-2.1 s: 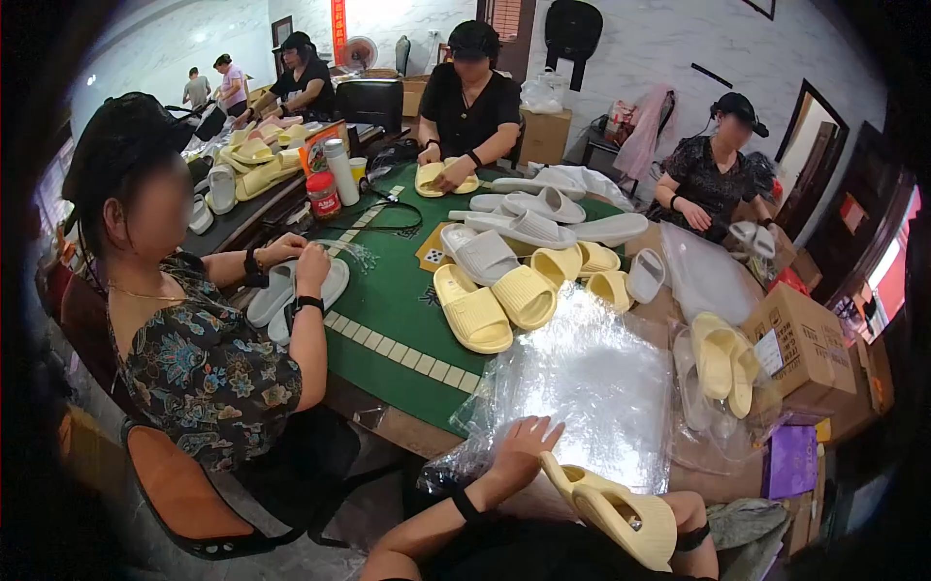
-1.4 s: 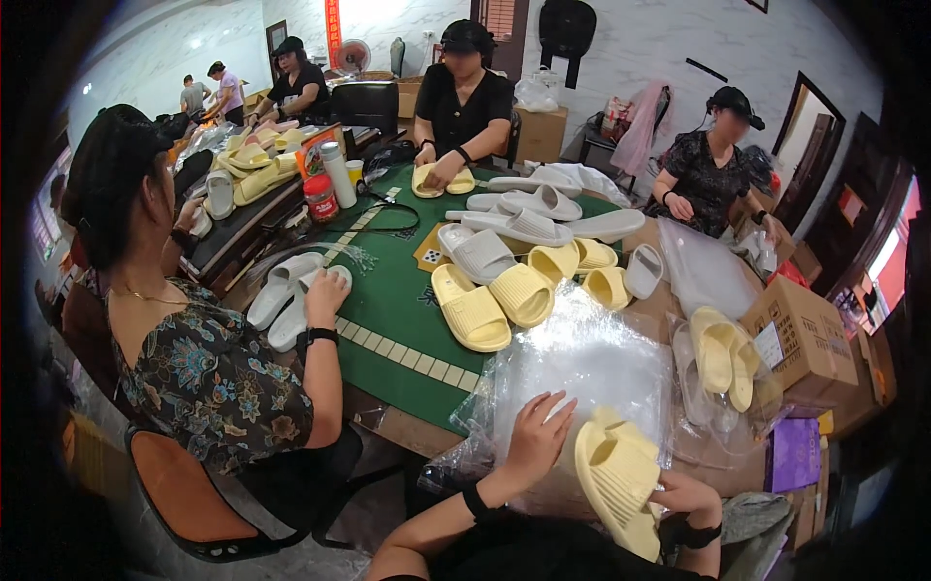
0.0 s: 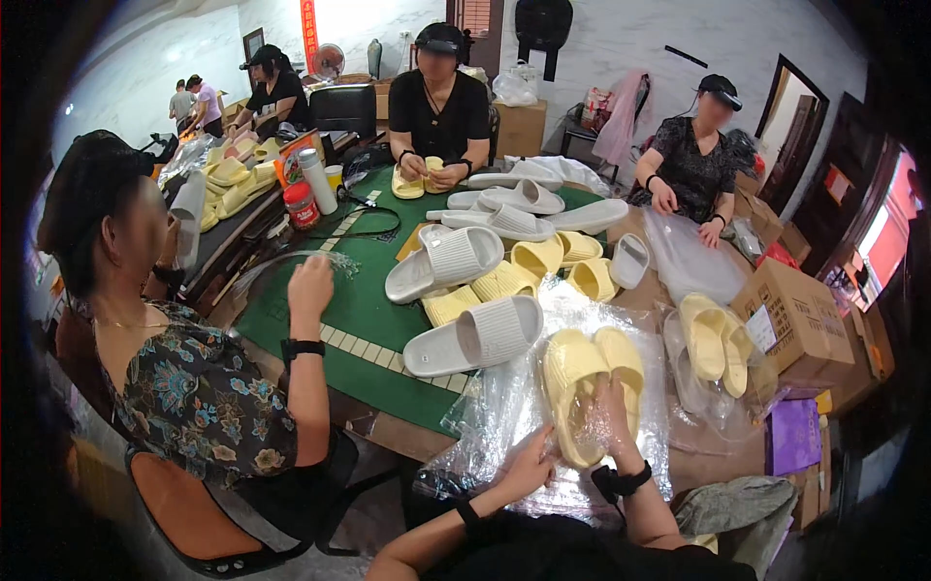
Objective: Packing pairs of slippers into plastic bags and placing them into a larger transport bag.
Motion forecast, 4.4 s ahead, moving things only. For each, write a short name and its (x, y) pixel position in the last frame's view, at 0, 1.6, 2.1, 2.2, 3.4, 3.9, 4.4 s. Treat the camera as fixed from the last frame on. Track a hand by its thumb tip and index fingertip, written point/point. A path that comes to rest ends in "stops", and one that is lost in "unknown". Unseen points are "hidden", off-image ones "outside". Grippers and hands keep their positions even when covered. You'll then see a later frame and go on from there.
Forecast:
pair of yellow slippers: (592, 389) (607, 366) (614, 392) (612, 391) (734, 324) stops
clear plastic bag: (582, 399) (598, 395) (612, 410) (610, 409) (733, 339) stops
left hand: (553, 456)/(551, 422) (563, 455)/(559, 421) (594, 495)/(610, 465) (589, 498)/(609, 468) unknown
right hand: (589, 396)/(595, 386) (565, 507)/(554, 514) (638, 436)/(613, 434) (633, 439)/(614, 437) (760, 364)/(751, 355) (731, 399)/(752, 394) (589, 469)/(593, 436)

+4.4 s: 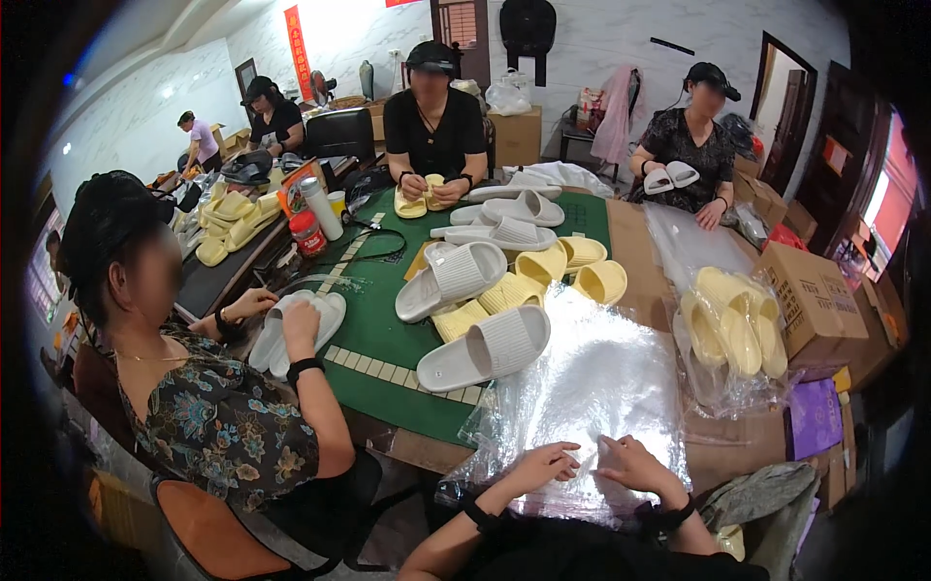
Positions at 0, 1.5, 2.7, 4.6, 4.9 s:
pair of grey slippers: (468, 315) (468, 315) (537, 330) (649, 413) (647, 492)
left hand: (570, 459)/(579, 448) (483, 333)/(452, 306) (526, 323)/(519, 310) (572, 490)/(582, 459) (569, 461)/(586, 435)
right hand: (602, 472)/(605, 439) (593, 469)/(607, 434) (596, 470)/(604, 437) (677, 417)/(668, 396) (682, 487)/(658, 472)

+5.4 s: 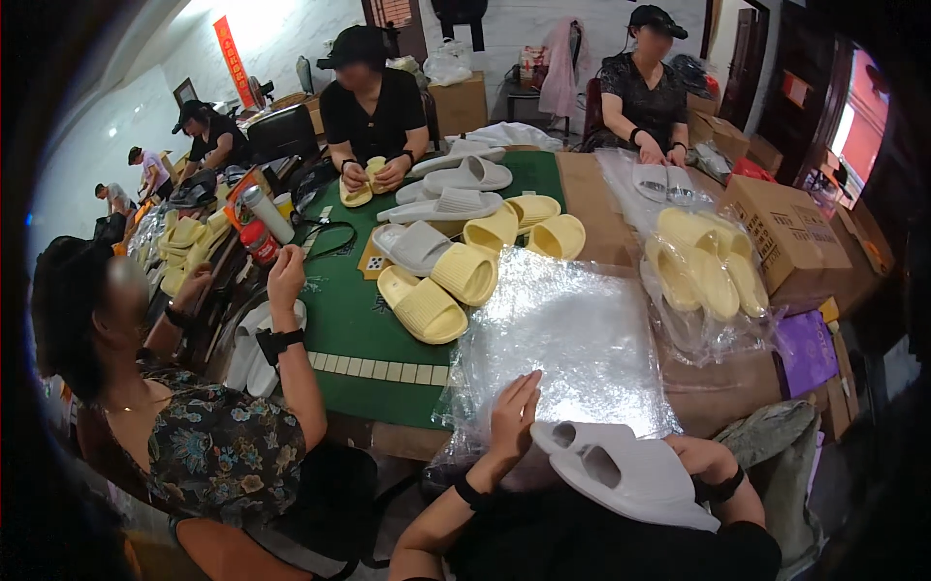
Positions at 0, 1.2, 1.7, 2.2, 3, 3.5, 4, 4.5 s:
pair of grey slippers: (623, 468) (587, 378) (582, 351) (585, 333) (601, 356) (778, 332) (801, 478) (752, 484)
clear plastic bag: (560, 356) (575, 365) (580, 367) (593, 354) (628, 380) (827, 375) (814, 495) (760, 495)
large green woven sack: (771, 472) (771, 472) (771, 472) (771, 472) (771, 472) (771, 472) (743, 523) (762, 490)
left hand: (537, 394)/(538, 375) (563, 420)/(550, 392) (538, 435)/(541, 394) (548, 425)/(533, 402) (563, 440)/(549, 402) (651, 483)/(683, 459) (648, 498)/(675, 497) (669, 473)/(683, 478)
right hand: (656, 476)/(635, 471) (602, 401)/(609, 395) (585, 356)/(590, 346) (566, 397)/(570, 376) (575, 427)/(580, 372) (775, 392)/(794, 359) (816, 529)/(831, 514) (796, 526)/(787, 525)

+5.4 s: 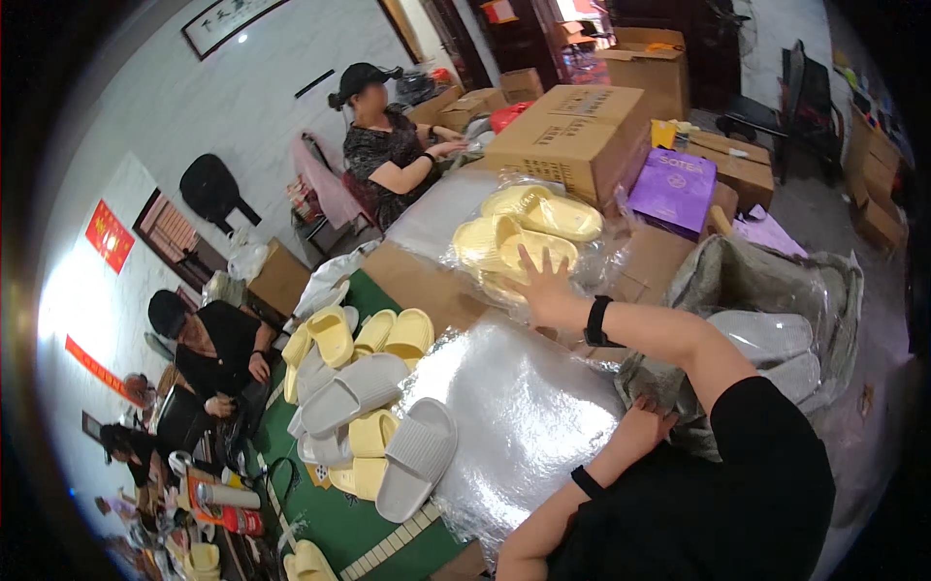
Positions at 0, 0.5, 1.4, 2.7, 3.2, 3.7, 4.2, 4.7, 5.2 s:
pair of yellow slippers: (535, 232) (515, 186) (735, 336) (710, 317) (729, 314) (731, 368) (745, 361) stops
clear plastic bag: (550, 244) (529, 194) (743, 342) (722, 325) (742, 328) (739, 382) (754, 372) stops
bagged pair of yellow slippers: (502, 280) (508, 231) (724, 378) (715, 344) (751, 308) stops
large green woven sack: (742, 341) (756, 354) (758, 362) (735, 331) (754, 343) (772, 361) (764, 375) (719, 383) (759, 389)
left hand: (660, 425)/(667, 415) (648, 406)/(651, 397) (647, 363)/(640, 335) (661, 382)/(621, 347) (650, 392)/(655, 396) (639, 372)/(659, 382) (644, 375)/(658, 369) (633, 375)/(634, 387) (681, 424)/(672, 444)
right hand: (531, 310)/(506, 275) (585, 207)/(581, 198) (795, 398)/(786, 395) (778, 419)/(727, 386) (713, 403)/(703, 372) (670, 424)/(667, 401) (791, 413)/(802, 403) (798, 426)/(805, 424) (868, 383)/(863, 382)

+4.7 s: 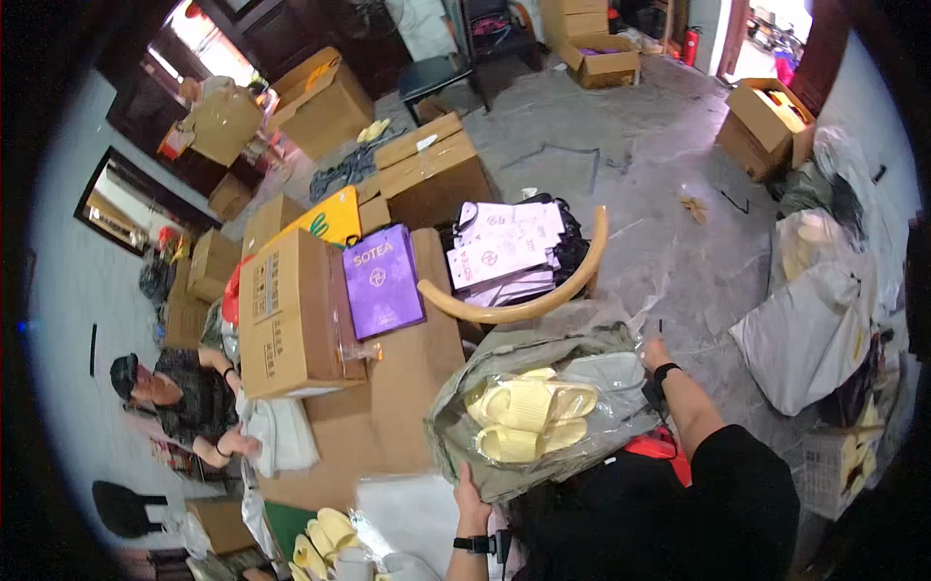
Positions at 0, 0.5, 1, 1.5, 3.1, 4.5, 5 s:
large green woven sack: (541, 399) (568, 405) (535, 370) (562, 363) (521, 375) stops
left hand: (471, 465)/(482, 459) (522, 482)/(532, 481) (437, 495)/(451, 476) (486, 469)/(498, 465) (459, 552)/(450, 544) outside outside/(443, 569)
right hand: (644, 347)/(651, 337) (682, 317)/(678, 312) (662, 210)/(655, 207) (657, 232)/(666, 233) outside outside outside

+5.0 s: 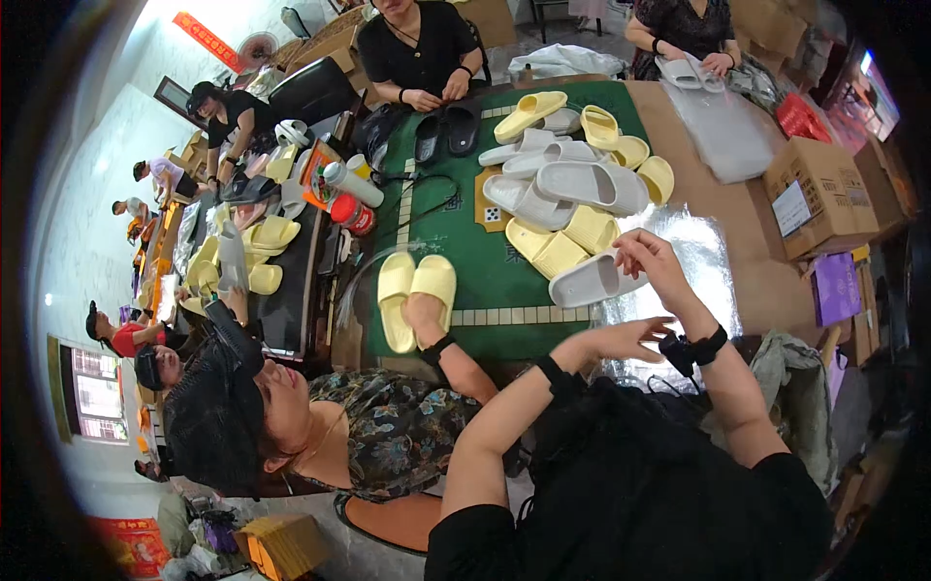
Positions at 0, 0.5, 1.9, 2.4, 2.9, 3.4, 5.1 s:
pair of grey slippers: (596, 232) (596, 232) (656, 227) (699, 302) (679, 296) (701, 310) (714, 353)
left hand: (661, 360)/(671, 323) (664, 373)/(654, 352) (647, 346)/(657, 335) (631, 359)/(647, 340) (619, 351)/(628, 323) (630, 335)/(629, 315) (655, 326)/(664, 305)
right hand: (623, 243)/(614, 250) (637, 308)/(634, 295) (679, 227)/(677, 211) (697, 299)/(701, 295) (670, 300)/(673, 295) (715, 321)/(711, 308) (719, 359)/(710, 353)

